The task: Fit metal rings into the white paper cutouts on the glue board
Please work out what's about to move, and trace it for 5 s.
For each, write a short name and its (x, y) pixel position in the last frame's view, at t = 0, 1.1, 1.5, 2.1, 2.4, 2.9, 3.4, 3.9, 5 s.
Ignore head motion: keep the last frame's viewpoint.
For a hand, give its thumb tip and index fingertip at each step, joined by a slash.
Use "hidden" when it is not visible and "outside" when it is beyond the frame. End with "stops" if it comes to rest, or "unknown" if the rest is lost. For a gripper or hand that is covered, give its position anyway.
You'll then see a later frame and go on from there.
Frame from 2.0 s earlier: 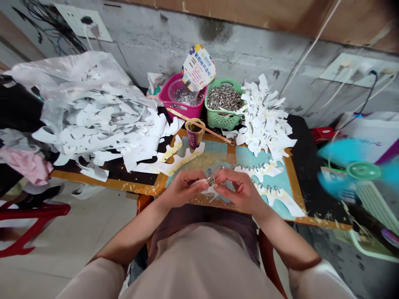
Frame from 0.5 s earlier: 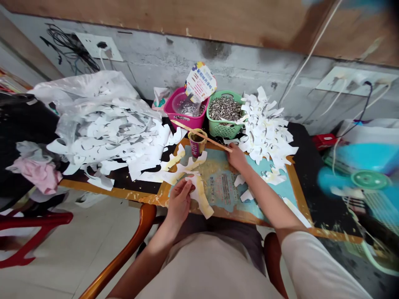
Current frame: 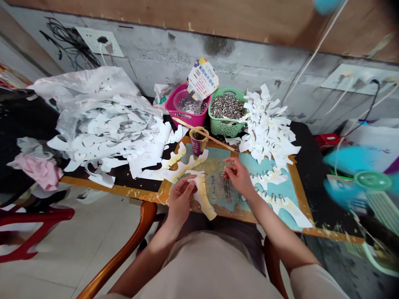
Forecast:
white notched paper cutout with yellow glue: (201, 189) (204, 191) (206, 191) (211, 194) (212, 194) (215, 192) (219, 194) (212, 197) (215, 199)
left hand: (195, 182)/(195, 178) (199, 188)/(199, 185) (197, 190)/(198, 185) (208, 191)/(202, 188) (208, 192)/(202, 190) (215, 197)/(208, 192) (210, 195)/(205, 188) (209, 196)/(211, 187) (209, 195)/(213, 198)
right hand: (226, 167)/(223, 163) (213, 189)/(214, 187) (214, 193)/(213, 190) (219, 198)/(216, 193) (221, 197)/(215, 192) (225, 194)/(224, 193) (234, 193)/(235, 199) (213, 192)/(213, 194) (220, 201)/(216, 199)

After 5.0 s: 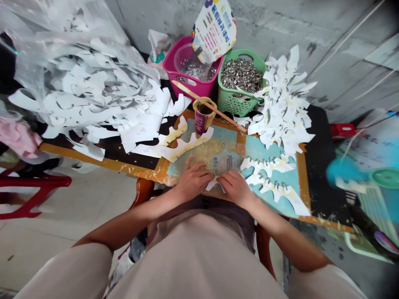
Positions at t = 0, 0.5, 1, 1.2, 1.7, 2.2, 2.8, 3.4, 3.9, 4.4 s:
left hand: (210, 178)/(214, 181) (207, 181)/(215, 181) (213, 175)/(215, 177) (210, 178)/(213, 182) (210, 175)/(214, 176) (205, 180)/(211, 181) (207, 179)/(213, 180) (208, 180)/(211, 178) (207, 180)/(210, 181) (207, 194)/(214, 185)
right hand: (220, 184)/(216, 182) (224, 188)/(215, 173) (223, 188)/(218, 173) (222, 188)/(215, 179) (221, 192)/(210, 181) (219, 190)/(213, 181) (219, 185)/(213, 176) (217, 184)/(213, 173) (217, 185)/(211, 173) (218, 191)/(214, 183)

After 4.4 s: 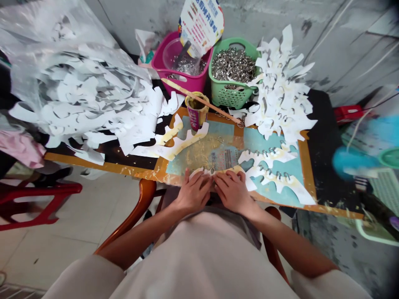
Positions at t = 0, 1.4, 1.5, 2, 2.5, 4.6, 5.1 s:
white notched paper cutout with yellow glue: (214, 174) (220, 157) (222, 156) (224, 167) (212, 169) (190, 169) (193, 171)
right hand: (217, 186)/(213, 178) (226, 159)/(233, 145) (227, 159)/(238, 143) (233, 162)/(240, 146) (246, 150)/(240, 144) unknown

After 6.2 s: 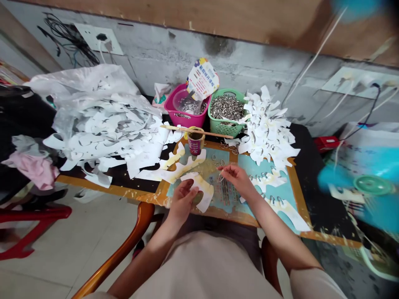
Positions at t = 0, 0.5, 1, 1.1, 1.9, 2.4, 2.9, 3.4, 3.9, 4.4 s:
white notched paper cutout with yellow glue: (203, 185) (201, 182) (200, 183) (200, 183) (210, 190) (210, 197) (211, 197) (209, 197) (214, 202) (215, 200)
left hand: (198, 188)/(193, 183) (201, 188)/(194, 183) (202, 190)/(195, 185) (202, 190)/(195, 185) (209, 214)/(202, 199) (192, 204)/(173, 192) (201, 200)/(208, 188) (190, 192)/(192, 183) (211, 197)/(216, 187) (213, 197)/(214, 200)
right hand: (221, 172)/(222, 175) (204, 182)/(201, 182) (205, 186)/(208, 181) (206, 186)/(207, 183) (225, 196)/(223, 198) (216, 193)/(216, 196) (217, 194)/(216, 197) (216, 195)/(214, 198) (216, 197)/(215, 198) (227, 199)/(223, 192)

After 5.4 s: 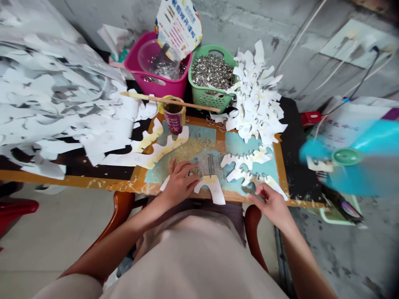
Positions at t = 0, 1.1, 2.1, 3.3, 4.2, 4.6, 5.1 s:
left hand: (196, 178)/(198, 182) (197, 178)/(198, 180) (198, 178)/(199, 181) (197, 178)/(202, 174) (197, 179)/(201, 177) (198, 179)/(202, 179) (197, 180)/(200, 182)
right hand: (250, 196)/(258, 197) (269, 202)/(269, 207) unknown

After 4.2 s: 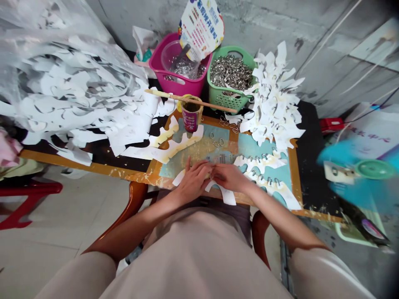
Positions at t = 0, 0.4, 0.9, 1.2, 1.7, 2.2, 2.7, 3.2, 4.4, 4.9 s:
left hand: (208, 177)/(212, 176) (209, 177)/(213, 177) (208, 178)/(210, 181) (209, 178)/(212, 174) (212, 180)/(217, 172) (213, 181)/(217, 180) (211, 184)/(216, 185) (212, 181)/(215, 175) (215, 188)/(216, 169) (215, 181)/(218, 180)
right hand: (214, 178)/(213, 179) (219, 183)/(217, 184) (215, 177)/(213, 178) (215, 179)/(212, 181) (219, 184)/(215, 185) (221, 188)/(219, 189) (228, 185)/(227, 184) (221, 183)/(221, 185) (218, 182)/(215, 182) (223, 188)/(218, 186)

